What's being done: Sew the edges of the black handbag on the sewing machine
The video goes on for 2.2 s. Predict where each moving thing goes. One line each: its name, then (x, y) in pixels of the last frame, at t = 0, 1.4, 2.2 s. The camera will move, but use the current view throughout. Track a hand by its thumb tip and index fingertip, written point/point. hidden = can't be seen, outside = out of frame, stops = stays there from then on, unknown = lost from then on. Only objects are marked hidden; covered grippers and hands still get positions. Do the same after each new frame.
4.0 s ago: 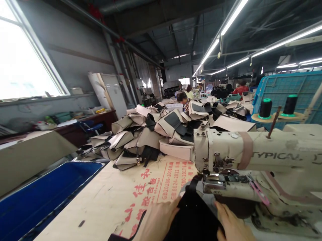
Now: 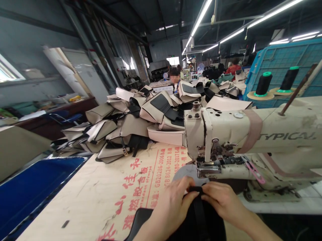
black and beige handbag: (196, 220) (189, 217) (182, 227)
left hand: (195, 193)/(195, 189) (192, 186)/(194, 184) (177, 202)/(191, 194)
right hand: (203, 197)/(200, 196) (202, 185)/(201, 190) (201, 188)/(203, 194)

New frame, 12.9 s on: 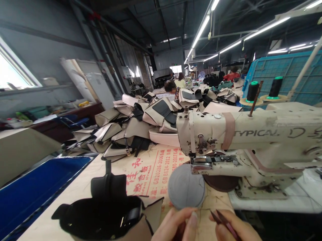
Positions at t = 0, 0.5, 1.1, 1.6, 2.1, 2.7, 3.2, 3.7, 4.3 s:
pink thread snips: hidden hidden (210, 181) (205, 170) (207, 167) (212, 168) stops

